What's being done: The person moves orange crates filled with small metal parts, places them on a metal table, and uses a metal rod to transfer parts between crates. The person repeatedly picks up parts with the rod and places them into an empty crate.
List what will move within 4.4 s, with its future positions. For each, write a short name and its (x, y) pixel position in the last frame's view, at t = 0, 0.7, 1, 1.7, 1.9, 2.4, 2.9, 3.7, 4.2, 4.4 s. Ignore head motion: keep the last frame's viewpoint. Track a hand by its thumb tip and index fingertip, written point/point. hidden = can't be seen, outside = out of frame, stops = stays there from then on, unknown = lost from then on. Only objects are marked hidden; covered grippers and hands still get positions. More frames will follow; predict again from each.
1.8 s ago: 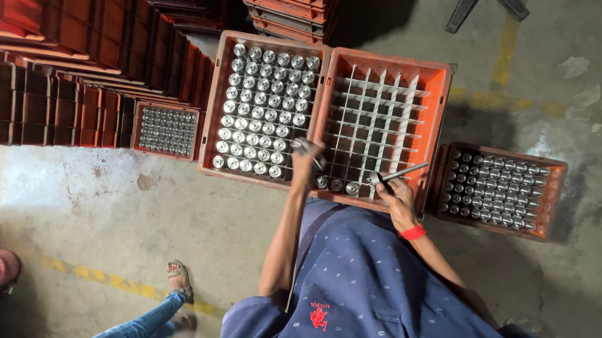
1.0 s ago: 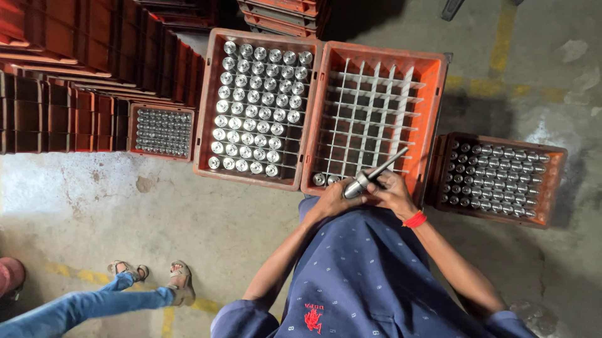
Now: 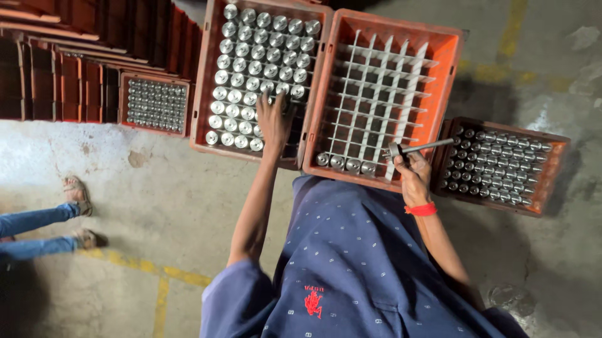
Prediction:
metal rod gauge with round pinned head: (419, 147) (399, 145) (404, 148) (468, 151) (469, 153) (440, 157) (415, 150) (401, 157) (456, 148) (454, 154)
shiny metal cylinder: (297, 92) (330, 131) (365, 166) (372, 171) (374, 172) (386, 174) stops
shiny metal cylinder: (300, 75) (300, 75) (300, 75) (300, 75) (300, 75) (300, 75) (306, 74) (368, 170) (397, 178) (401, 180)
left hand: (294, 105)/(283, 87) (349, 136)/(337, 136) (366, 174)/(363, 163) (372, 180)/(363, 161) (365, 177)/(371, 172) (328, 131)/(333, 115) (315, 84)/(302, 68) (367, 177)/(366, 160) (385, 191)/(394, 172) (379, 190)/(385, 175)
right hand: (394, 159)/(396, 149) (380, 157)/(383, 143) (381, 164)/(382, 149) (442, 166)/(443, 153) (444, 164)/(446, 152) (418, 166)/(421, 155) (392, 159)/(396, 146) (380, 173)/(383, 155) (431, 160)/(433, 148) (428, 164)/(431, 152)

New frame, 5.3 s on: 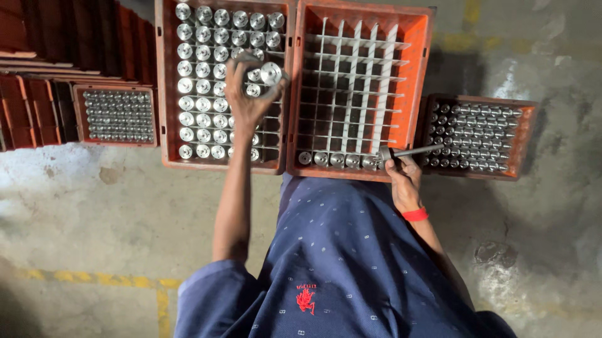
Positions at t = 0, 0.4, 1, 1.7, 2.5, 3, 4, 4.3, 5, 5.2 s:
metal rod gauge with round pinned head: (408, 152) (389, 134) (403, 129) (399, 149) (387, 141) (382, 152) (403, 168) (403, 183) (379, 145) (374, 152)
shiny metal cylinder: (271, 73) (340, 158) (319, 158) (306, 144) stops
shiny metal cylinder: (273, 39) (273, 39) (273, 39) (273, 39) (329, 156) (355, 181) (322, 145) stops
shiny metal cylinder: (277, 20) (277, 20) (277, 20) (277, 20) (277, 20) (277, 20) (277, 20) (276, 21) (344, 165) (349, 174)
left hand: (284, 78)/(266, 63) (344, 167)/(339, 148) (326, 169)/(313, 147) (273, 58)/(263, 35) (339, 157)/(334, 147) (365, 190)/(352, 171) (281, 36)/(264, 12) (282, 34)/(266, 10) (345, 169)/(340, 157) (355, 184)/(347, 167)
right hand: (386, 161)/(389, 150) (365, 156)/(366, 138) (382, 147)/(382, 132) (375, 161)/(379, 147) (367, 163)/(368, 146) (372, 178)/(365, 161) (381, 180)/(385, 166) (382, 192)/(386, 181) (357, 167)/(360, 147) (360, 178)/(357, 159)

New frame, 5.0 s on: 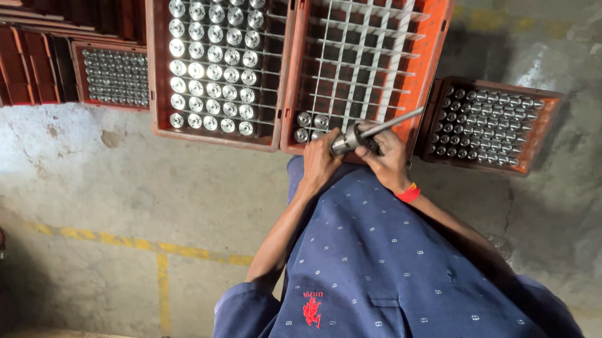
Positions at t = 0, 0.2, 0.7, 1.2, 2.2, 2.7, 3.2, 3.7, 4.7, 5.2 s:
metal rod gauge with round pinned head: (382, 127) (377, 133) (419, 118) (401, 126) (391, 136) (429, 129) (407, 126) (383, 127) (438, 87) (421, 109)
shiny metal cylinder: (342, 145) (347, 155) (337, 126) (333, 121) stops
shiny metal cylinder: (245, 128) (245, 128) (245, 128) (246, 115) (361, 155) (349, 123) stops
shiny metal cylinder: (246, 112) (246, 112) (246, 112) (246, 112) (246, 112) (246, 112) (245, 127) (295, 118) (362, 122) (367, 122)
left hand: (345, 150)/(341, 136) (353, 166)/(347, 147) (320, 145)/(332, 127) (258, 122)/(241, 111) (365, 164)/(355, 147) (328, 148)/(339, 132) (258, 133)/(242, 122) (311, 120)/(300, 116) (363, 120)/(370, 101) (264, 104)/(251, 92)
right hand: (357, 149)/(362, 126) (359, 160)/(358, 140) (394, 130)/(398, 116) (376, 140)/(381, 126) (371, 160)/(373, 140) (403, 140)/(409, 126) (379, 139)/(384, 129) (357, 143)/(361, 127) (417, 103)/(418, 88) (399, 124)/(399, 113)

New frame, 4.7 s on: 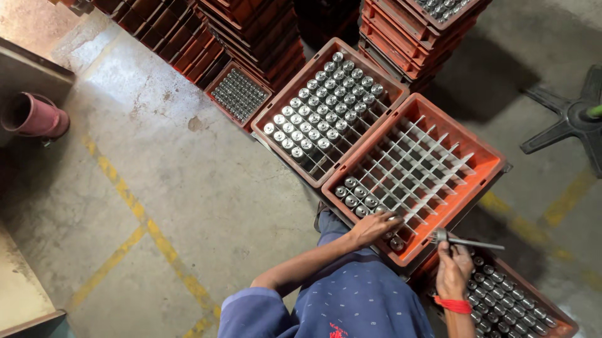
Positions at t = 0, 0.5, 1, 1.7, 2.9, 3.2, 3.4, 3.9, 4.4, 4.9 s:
metal rod gauge with round pinned head: (465, 242) (443, 249) (414, 215) (410, 203) (460, 243) (455, 249) (452, 245) (438, 230) (431, 207) (416, 215)
shiny metal cylinder: (324, 144) (324, 144) (324, 143) (366, 200) (410, 236) (410, 236) (410, 236) hidden hidden hidden
shiny metal cylinder: (332, 134) (332, 134) (332, 134) (332, 134) (332, 134) (332, 134) (332, 134) (336, 134) (371, 192) (375, 215)
left hand: (392, 227)/(405, 217) (329, 168)/(326, 154) (334, 153)/(332, 136) (366, 210)/(376, 197) (378, 202)/(387, 191) (326, 157)/(334, 140) (335, 144)/(335, 124) (348, 147)/(345, 129) (379, 205)/(384, 193) (378, 237)/(384, 223)
right hand: (442, 243)/(449, 233) (419, 249)/(423, 241) (393, 214)/(399, 205) (386, 205)/(395, 197) (442, 231)/(445, 226) (434, 244)/(436, 240) (428, 240)/(432, 235) (418, 225)/(422, 218) (405, 212)/(414, 201) (393, 224)/(398, 214)

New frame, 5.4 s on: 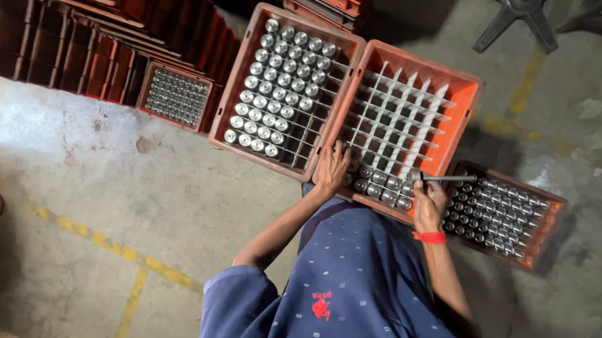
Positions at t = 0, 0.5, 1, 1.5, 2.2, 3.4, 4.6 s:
metal rod gauge with round pinned head: (438, 178) (417, 175) (408, 175) (407, 174) (416, 180) (418, 182) (405, 187)
shiny metal cylinder: (306, 103) (306, 103) (306, 103) (306, 103) (306, 103) (306, 103) (358, 196)
left hand: (345, 157)/(349, 142) (333, 143)/(319, 123) (334, 141)/(321, 124) (334, 139)/(321, 125) (328, 139)/(322, 129) (309, 124)/(299, 100) (360, 204)/(355, 195)
right hand: (415, 180)/(418, 175) (393, 178)/(403, 168) (389, 178)/(398, 168) (387, 177)/(400, 166) (397, 182)/(406, 173) (396, 184)/(409, 174) (379, 199)/(384, 185)

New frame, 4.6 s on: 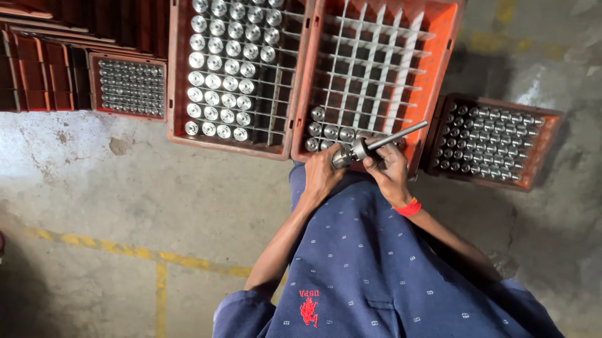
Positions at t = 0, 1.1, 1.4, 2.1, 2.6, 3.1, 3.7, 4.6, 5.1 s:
metal rod gauge with round pinned head: (388, 139) (421, 144) (409, 147) (393, 139) (389, 147) (428, 142) (422, 156) (399, 156) (454, 142)
shiny metal cylinder: (341, 159) (334, 117) stops
shiny metal cylinder: (268, 54) (268, 54) (268, 54) (317, 127) (357, 168) (351, 121) stops
shiny metal cylinder: (271, 36) (271, 36) (271, 36) (271, 36) (271, 36) (271, 36) (273, 39) (365, 170) (367, 124)
left hand: (347, 165)/(340, 156) (310, 130)/(315, 119) (273, 70)/(259, 46) (335, 133)/(329, 123) (363, 181)/(361, 162) (325, 134)/(337, 118) (288, 41)/(269, 22) (369, 183)/(366, 165) (351, 145)/(369, 124)
right hand: (363, 157)/(367, 141) (396, 148)/(399, 141) (386, 154)/(390, 144) (368, 157)/(373, 142) (373, 171)/(372, 154) (400, 152)/(407, 141) (393, 165)/(399, 153) (377, 179)/(378, 160) (423, 149)/(430, 140)

